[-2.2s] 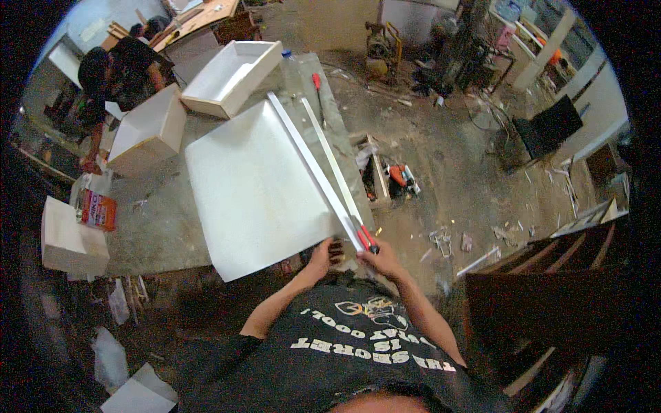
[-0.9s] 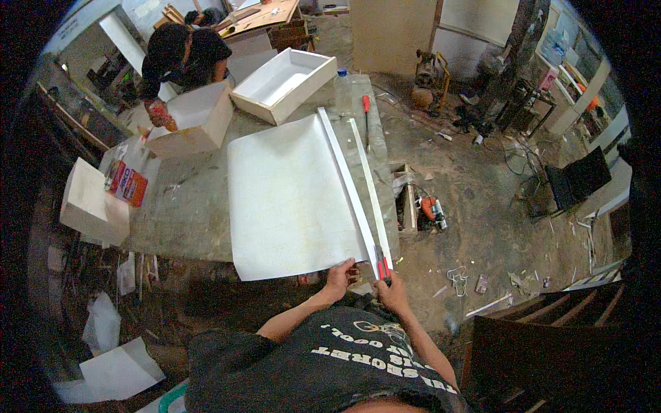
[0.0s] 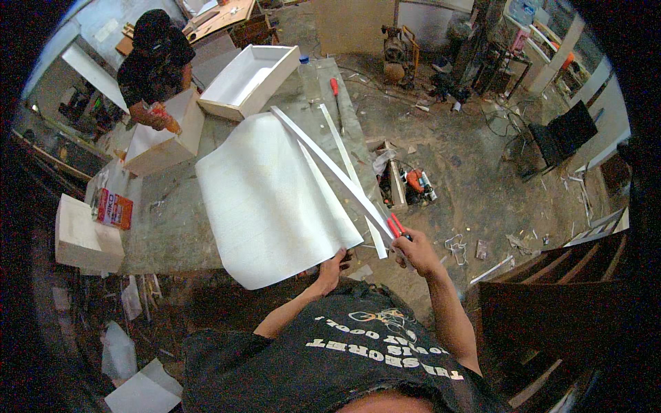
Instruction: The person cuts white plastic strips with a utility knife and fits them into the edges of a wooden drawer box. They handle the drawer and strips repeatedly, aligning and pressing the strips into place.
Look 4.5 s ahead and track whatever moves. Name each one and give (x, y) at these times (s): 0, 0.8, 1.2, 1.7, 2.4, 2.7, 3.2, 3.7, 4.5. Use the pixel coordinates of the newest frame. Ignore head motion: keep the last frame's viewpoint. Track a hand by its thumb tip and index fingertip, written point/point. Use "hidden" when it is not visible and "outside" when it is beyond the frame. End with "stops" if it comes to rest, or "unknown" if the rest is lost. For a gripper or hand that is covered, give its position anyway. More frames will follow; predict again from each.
long metal straightedge: (336, 173) (342, 176) (345, 174) (324, 180) (313, 190) (313, 188) (314, 188) (313, 190) (316, 194)
red utility knife: (398, 228) (403, 268) (392, 273) (380, 277) (365, 267) stops
left hand: (343, 249)/(347, 248) (361, 262)/(360, 261) (351, 237)/(355, 231) (305, 175)/(299, 167) (298, 164)/(296, 158) (297, 166)/(294, 160) (298, 168)/(291, 158) stops
right hand: (395, 240)/(391, 240) (399, 253)/(375, 252) (412, 273)/(387, 272) (379, 290)/(380, 271) (365, 282)/(367, 265) stops

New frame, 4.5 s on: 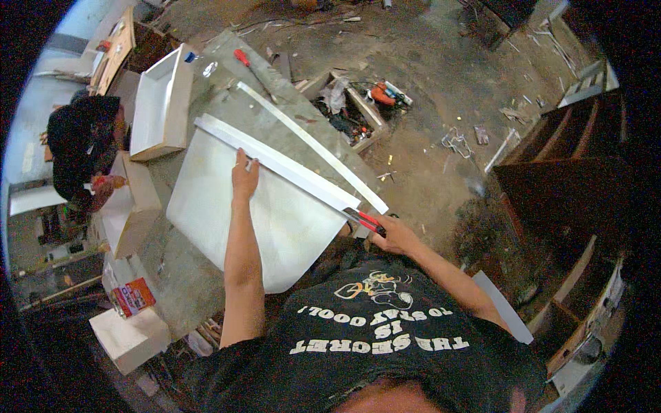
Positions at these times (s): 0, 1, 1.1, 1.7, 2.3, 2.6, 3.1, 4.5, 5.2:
long metal straightedge: (284, 176) (287, 175) (285, 174) (282, 171) (292, 174) (298, 178) (299, 178) (295, 170) (301, 179)
red utility knife: (370, 223) (387, 226) (390, 225) (290, 148) (208, 119) (209, 121) (334, 187) (357, 188) (274, 143)
left hand: (256, 160)/(240, 149) (260, 163)/(236, 149) (257, 163)/(234, 149) (220, 142)/(210, 135) (224, 144)/(207, 130) (222, 141)/(207, 129) (218, 133)/(203, 125) (250, 146)/(229, 139) (254, 150)/(235, 142)
right hand: (374, 236)/(370, 216) (387, 237)/(384, 217) (390, 236)/(387, 216) (294, 160)/(294, 141) (213, 129)/(212, 119) (219, 132)/(212, 122) (350, 203)/(335, 182) (357, 199)/(362, 189) (277, 155)/(275, 140)

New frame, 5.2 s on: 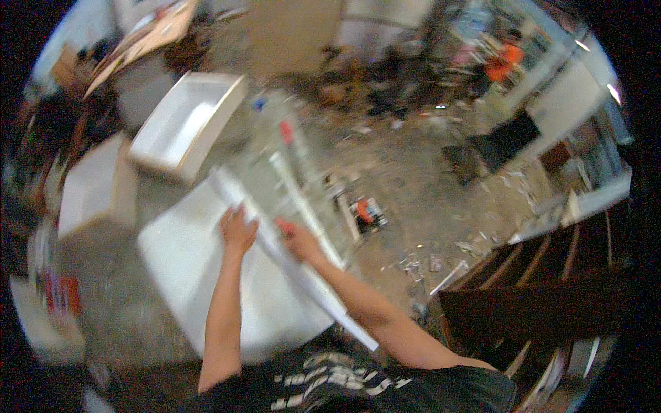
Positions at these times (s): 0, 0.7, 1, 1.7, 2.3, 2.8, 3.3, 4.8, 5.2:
large white plastic sheet: (243, 277) (243, 277) (243, 277) (243, 277) (229, 269) (231, 267) (229, 276) stops
long metal straightedge: (289, 266) (286, 260) (286, 257) (280, 256) (339, 210) (324, 237) (284, 255) (273, 256) (272, 254)
red utility knife: (283, 226) (297, 201) (299, 188) (348, 319) (431, 281) (399, 323) (360, 329) (344, 313) (341, 315)
white plastic strip: (284, 237) (307, 213) (315, 207) (306, 216) stops
left hand: (256, 221)/(240, 204) (259, 220)/(244, 201) (257, 219)/(243, 200) (297, 291)/(269, 255) (297, 285)/(268, 248) (283, 258)/(260, 238) (260, 245)/(249, 230) (250, 236)/(237, 214) (252, 237)/(237, 215)
right hand: (282, 239)/(283, 223) (300, 212)/(302, 207) (304, 199)/(306, 192) (345, 333)/(352, 319) (419, 297)/(419, 284) (385, 333)/(391, 319) (353, 338)/(356, 325) (343, 323)/(346, 311) (342, 323)/(343, 311)

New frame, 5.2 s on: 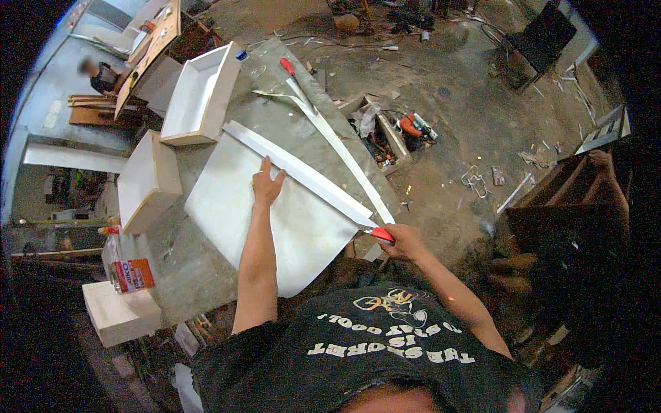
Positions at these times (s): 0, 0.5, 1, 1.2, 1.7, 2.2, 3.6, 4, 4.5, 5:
long metal straightedge: (302, 183) (300, 182) (312, 188) (312, 188) (294, 175) (295, 180) (310, 190) (311, 191) (320, 194) (308, 179)
red utility knife: (380, 234) (378, 236) (394, 222) (339, 177) (239, 129) (235, 128) (338, 197) (381, 229) (457, 226) (450, 202)
left hand: (284, 172)/(266, 157) (288, 174)/(265, 159) (293, 176)/(267, 158) (297, 180)/(269, 159) (302, 187)/(273, 163) (302, 186)/(274, 163) (295, 183)/(267, 160) (293, 182)/(264, 159) (314, 181)/(307, 158) (355, 220)/(351, 195)
right hand: (381, 244)/(382, 230) (382, 245)/(382, 231) (385, 227)/(385, 212) (338, 188)/(336, 168) (248, 138)/(239, 124) (238, 133)/(239, 129) (353, 211)/(343, 194) (397, 246)/(384, 224) (456, 240)/(459, 219) (448, 218)/(453, 196)

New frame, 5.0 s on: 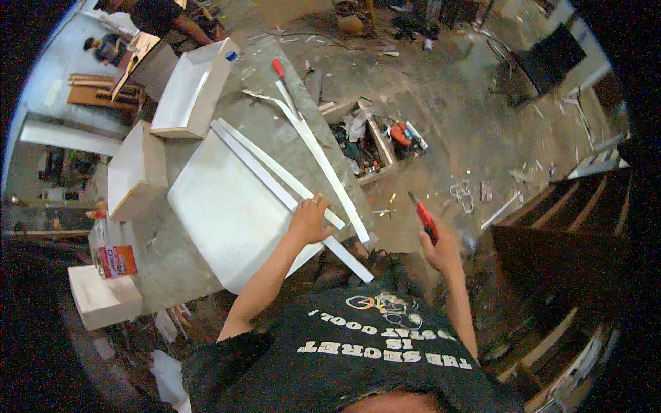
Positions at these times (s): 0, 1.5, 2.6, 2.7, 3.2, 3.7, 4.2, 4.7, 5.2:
red utility knife: (426, 220) (290, 164) stops
white plastic strip: (281, 171) (177, 184) stops
left hand: (328, 228)/(327, 203) (307, 286)/(299, 279) (176, 222)/(174, 224) (177, 223)/(175, 225) (181, 225)/(179, 226) stops
right hand: (421, 236)/(428, 214) (349, 212)/(353, 205) (171, 127)/(160, 123) (167, 120)/(157, 119) (165, 115)/(155, 117) (164, 112)/(155, 118) (168, 114)/(156, 118) (166, 111)/(158, 117) (169, 117)/(157, 120)

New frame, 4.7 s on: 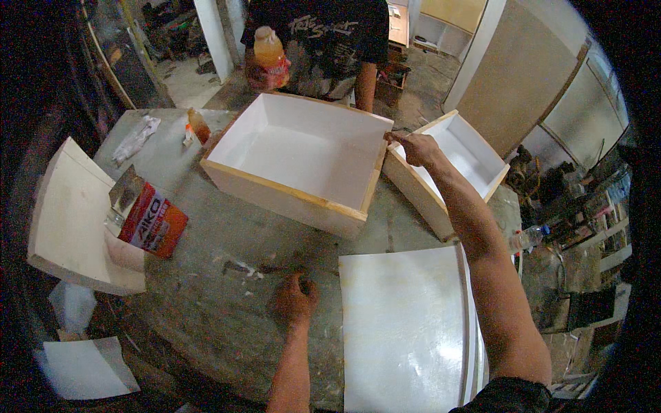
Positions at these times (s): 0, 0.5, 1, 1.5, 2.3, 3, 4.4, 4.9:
left hand: (309, 283)/(299, 276) (310, 284)/(296, 274) (307, 283)/(298, 273) (304, 282)/(293, 271) (304, 285)/(290, 274) (312, 279)/(300, 270) (287, 380)/(278, 371) outside
right hand: (411, 147)/(391, 136) (412, 160)/(391, 140) (399, 225)/(374, 206) (385, 240)/(358, 213) (398, 161)/(394, 152) (441, 187)/(436, 161) (461, 403)/(478, 394) (466, 400)/(483, 387)

